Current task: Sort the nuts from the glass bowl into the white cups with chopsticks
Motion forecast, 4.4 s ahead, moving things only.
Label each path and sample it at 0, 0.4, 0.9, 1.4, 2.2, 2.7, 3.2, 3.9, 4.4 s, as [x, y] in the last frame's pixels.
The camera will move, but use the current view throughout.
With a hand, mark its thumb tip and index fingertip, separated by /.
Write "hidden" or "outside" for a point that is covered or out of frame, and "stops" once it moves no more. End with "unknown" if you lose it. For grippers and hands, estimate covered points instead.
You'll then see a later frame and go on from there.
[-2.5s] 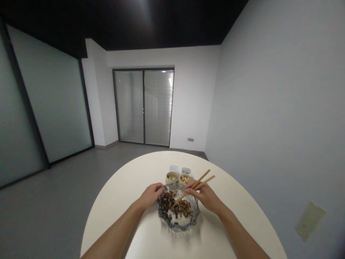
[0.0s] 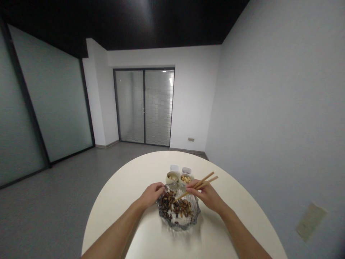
pair of wooden chopsticks: [195, 189] [198, 186] [204, 173] [192, 164] [198, 169] [198, 188] [198, 187] [196, 188] [199, 183]
right hand: [188, 189]/[186, 188] [190, 185]/[188, 185] [192, 172]/[191, 172] [185, 163]/[184, 163] [190, 167]/[189, 168] [191, 188]/[190, 189] [191, 187]/[190, 188] [188, 189]/[187, 191] [190, 184]/[189, 183]

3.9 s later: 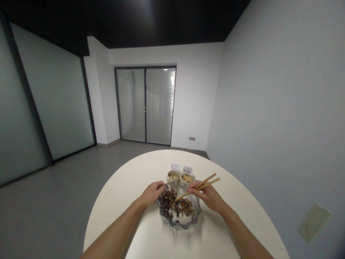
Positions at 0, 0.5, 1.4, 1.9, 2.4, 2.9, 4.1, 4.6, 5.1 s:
pair of wooden chopsticks: [197, 188] [200, 182] [195, 167] [207, 171] [202, 188] [200, 188] [202, 185] [200, 166] [192, 166]
right hand: [189, 189]/[188, 190] [191, 183]/[190, 183] [187, 165]/[187, 166] [195, 171]/[195, 172] [194, 187]/[193, 188] [193, 188]/[192, 189] [194, 184]/[194, 183] [191, 164]/[190, 164] [185, 165]/[185, 165]

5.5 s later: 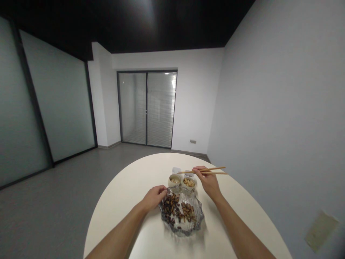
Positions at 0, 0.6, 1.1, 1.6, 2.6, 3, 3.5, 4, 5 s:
pair of wooden chopsticks: [203, 172] [197, 194] [194, 197] [195, 196] [195, 196] [198, 194] [205, 183] [197, 168] [199, 187]
right hand: [194, 169]/[194, 170] [189, 193]/[188, 194] [186, 196]/[186, 197] [186, 196]/[185, 197] [186, 196]/[186, 197] [189, 192]/[188, 193] [194, 181]/[193, 180] [189, 166]/[189, 166] [192, 185]/[192, 184]

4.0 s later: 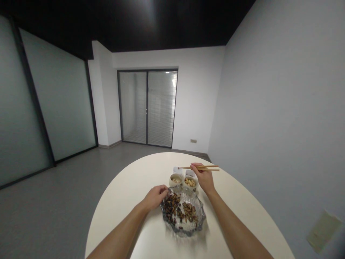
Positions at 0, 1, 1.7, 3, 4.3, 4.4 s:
pair of wooden chopsticks: [199, 168] [201, 187] [200, 190] [218, 184] [201, 195] [202, 194]
right hand: [191, 165]/[191, 166] [195, 185]/[194, 184] [191, 188]/[190, 188] [208, 179]/[206, 178] [191, 194]/[189, 193] [192, 193]/[190, 192]

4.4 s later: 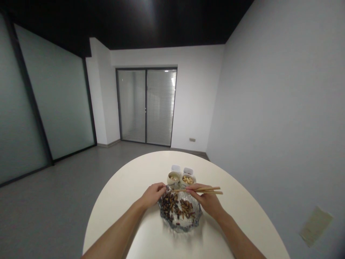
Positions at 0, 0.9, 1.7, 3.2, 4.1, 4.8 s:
pair of wooden chopsticks: [198, 191] [212, 182] [204, 185] [211, 180] [199, 189] [199, 189]
right hand: [187, 190]/[186, 190] [203, 178]/[201, 177] [196, 183]/[195, 183] [202, 178]/[201, 176] [191, 189]/[190, 190] [190, 190]/[189, 189]

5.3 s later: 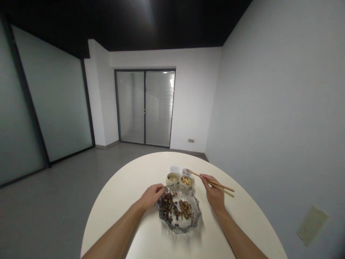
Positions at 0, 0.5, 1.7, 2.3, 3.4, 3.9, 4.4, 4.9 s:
pair of wooden chopsticks: [211, 182] [210, 182] [198, 191] [198, 190] [199, 189] [199, 169] [198, 170] [196, 186]
right hand: [201, 178]/[200, 177] [200, 178]/[198, 178] [189, 191]/[187, 192] [190, 192]/[189, 191] [190, 190]/[189, 189] [191, 166]/[191, 166] [190, 167]/[189, 168] [187, 186]/[187, 187]

